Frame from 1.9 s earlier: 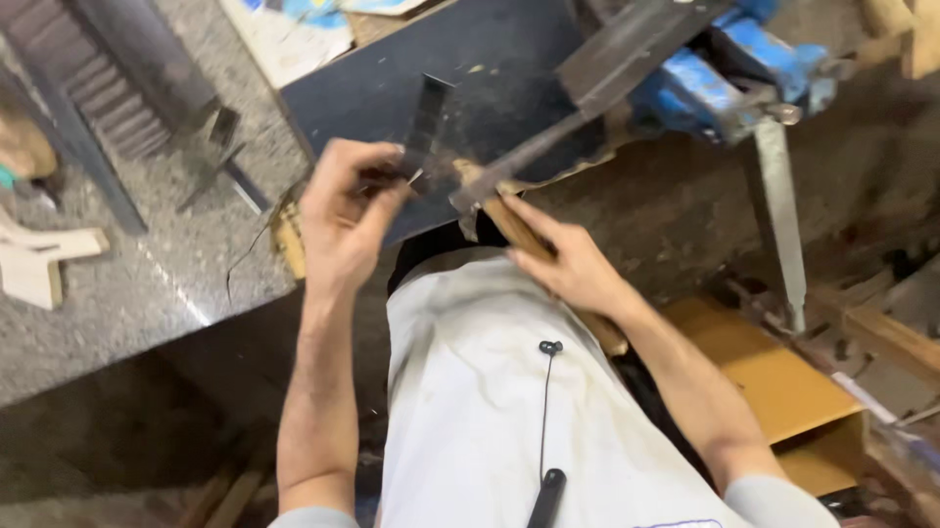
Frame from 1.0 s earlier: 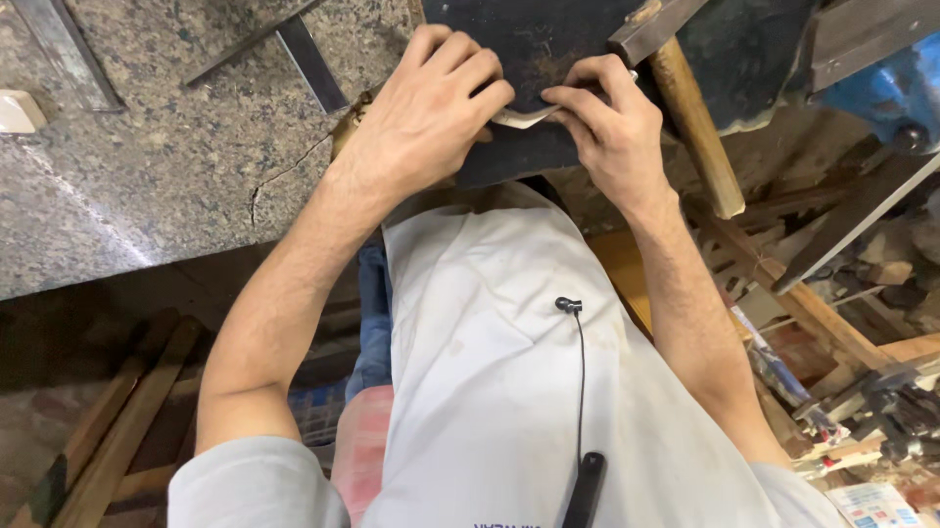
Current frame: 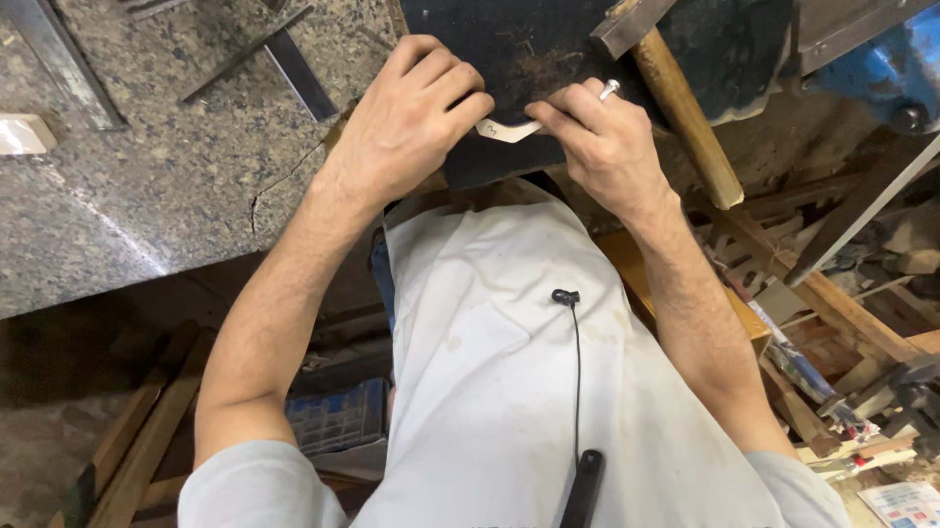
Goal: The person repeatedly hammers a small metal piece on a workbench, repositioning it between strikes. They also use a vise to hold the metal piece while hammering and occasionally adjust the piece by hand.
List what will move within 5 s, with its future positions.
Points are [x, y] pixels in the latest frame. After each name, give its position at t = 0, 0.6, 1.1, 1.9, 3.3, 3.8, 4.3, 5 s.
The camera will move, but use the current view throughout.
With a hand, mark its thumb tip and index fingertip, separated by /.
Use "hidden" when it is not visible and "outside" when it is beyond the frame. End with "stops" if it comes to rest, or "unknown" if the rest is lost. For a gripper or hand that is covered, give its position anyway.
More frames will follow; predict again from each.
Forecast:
wooden-handled hammer: [671, 91] [671, 91] [671, 91] [617, 76] [349, 10] outside [672, 42] [672, 42]
bent dark steel strip: [482, 117] [469, 125] [444, 64] outside outside outside [427, 86] [468, 101]
small curved wooden template: [508, 132] [525, 83] [525, 83] [525, 83] [525, 83] [525, 83] [488, 106] [497, 112]
left hand: [468, 119]/[476, 101] [463, 128]/[496, 118] [511, 166]/[501, 137] outside outside [347, 84]/[351, 47] [419, 107]/[414, 76] [453, 113]/[454, 88]
right hand: [552, 122]/[535, 108] [567, 158]/[574, 120] [528, 167]/[517, 154] [599, 120]/[620, 63] [394, 50]/outside outside [510, 77]/[509, 52] [531, 100]/[535, 70]

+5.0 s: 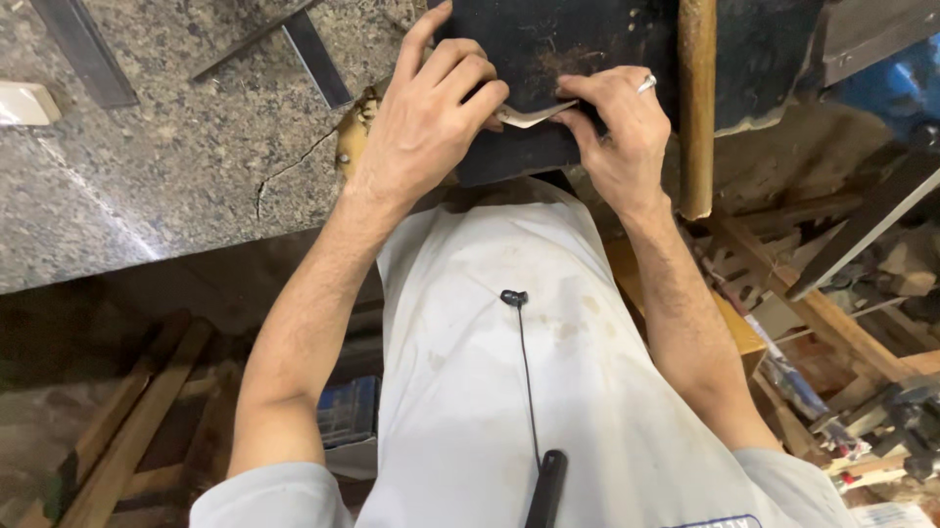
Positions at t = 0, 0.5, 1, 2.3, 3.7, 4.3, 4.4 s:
wooden-handled hammer: [696, 76] [696, 76] [696, 76] hidden hidden outside outside
small curved wooden template: [527, 119] [533, 127] [537, 131] [550, 43] stops
right hand: [559, 109]/[568, 82] [562, 120]/[567, 107] [572, 119]/[576, 104] unknown

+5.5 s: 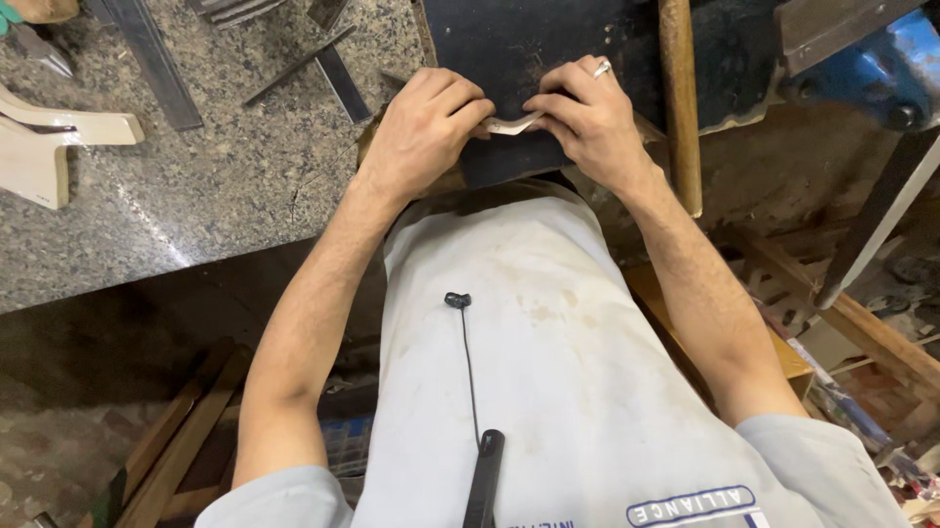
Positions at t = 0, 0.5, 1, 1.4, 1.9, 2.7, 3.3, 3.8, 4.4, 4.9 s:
wooden-handled hammer: [677, 76] [677, 76] [677, 76] [677, 76] [677, 76] [421, 122] [407, 125] [430, 130] [644, 42] [679, 38]
bent dark steel strip: [488, 120] [506, 147] [500, 99] [492, 37] [337, 5] outside outside outside outside [450, 27]
small curved wooden template: [511, 126] [535, 162] [529, 116] [516, 107] stops
left hand: [485, 129]/[488, 108] [499, 147]/[514, 116] [479, 98]/[505, 87] [480, 54]/[476, 17] [372, 70]/[369, 47] [325, 18]/outside [324, 15]/outside [335, 24]/[335, 8] [346, 58]/[352, 37] [475, 115]/[476, 92]
right hand: [535, 122]/[534, 104] [567, 153]/[567, 131] [555, 118]/[556, 78] [551, 105]/[551, 93] [664, 68]/[714, 23] [436, 170]/[429, 117] [425, 178]/[402, 123] [445, 186]/[437, 138] [640, 83]/[656, 25] [524, 95]/[515, 74]

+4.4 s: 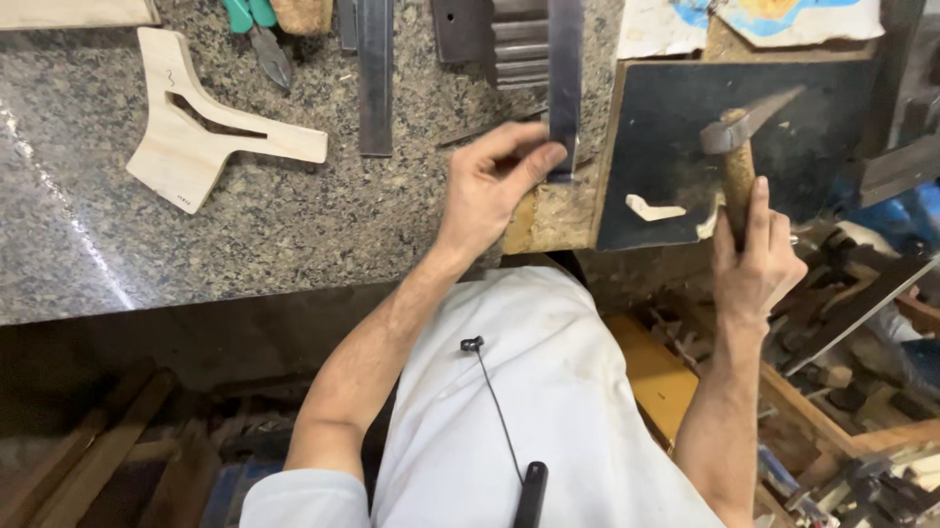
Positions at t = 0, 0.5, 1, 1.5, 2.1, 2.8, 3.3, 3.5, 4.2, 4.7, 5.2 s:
wooden-handled hammer: [740, 188] [762, 191] [762, 191] [762, 191] [762, 191] [762, 191] [765, 186] [812, 194] [623, 75] outside outside
bent dark steel strip: [564, 88] [640, 152] [625, 196] [626, 203] [619, 195] [627, 193] [657, 155] [604, 94] outside outside outside
small curved wooden template: [654, 211] [654, 211] [634, 222] [636, 213] [629, 207] [627, 207] [634, 204] [634, 204] hidden hidden hidden
left hand: [556, 154]/[557, 136] [637, 222]/[644, 205] [616, 188]/[634, 175] [611, 203]/[632, 191] [614, 212]/[627, 186] [606, 186]/[628, 181] [639, 155]/[639, 135] [582, 97]/[578, 73] outside outside outside
right hand: [722, 213]/[764, 184] [676, 215]/[681, 200] [654, 232]/[678, 196] [648, 215]/[658, 204] [652, 211]/[662, 197] [654, 212]/[664, 197] [740, 198]/[782, 179] [803, 215]/[803, 191] [609, 94]/[625, 46] outside [545, 12]/outside

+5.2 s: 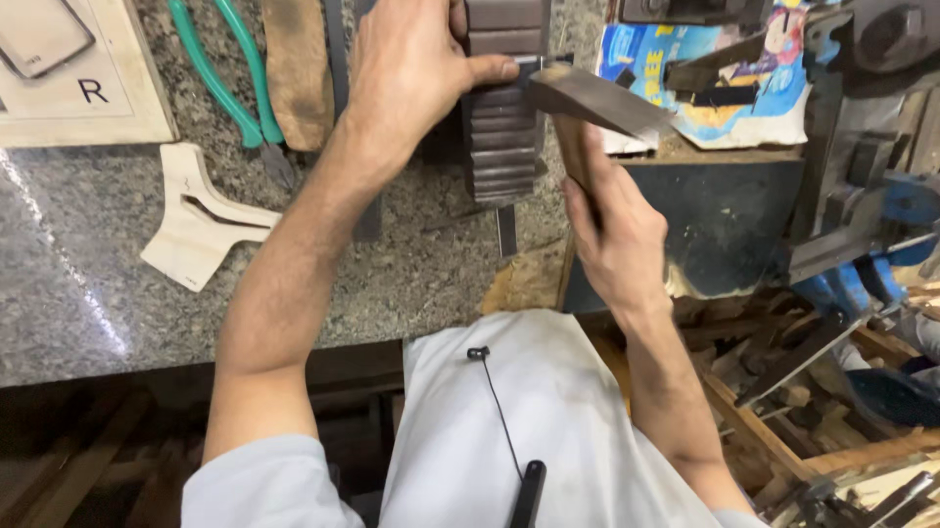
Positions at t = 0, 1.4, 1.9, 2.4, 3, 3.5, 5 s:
wooden-handled hammer: [576, 158] [728, 265] stops
bent dark steel strip: [507, 69] [622, 281] [621, 287] [681, 356] [696, 374] [688, 357] [412, 341]
small curved wooden template: hidden [616, 282] [619, 286] [674, 352] [682, 376] [664, 357] [412, 313]
left hand: [509, 72]/[462, 33] [600, 286]/[625, 276] [619, 303]/[628, 283] [690, 379]/[685, 348] [702, 409]/[704, 374] [687, 388]/[687, 372] [411, 341]/[406, 344]
right hand: [568, 186]/[598, 124] [647, 287]/[664, 277] [651, 294]/[660, 285] [720, 352]/[730, 346] [730, 374]/[741, 370] [700, 362]/[714, 353] [495, 260]/[503, 242]

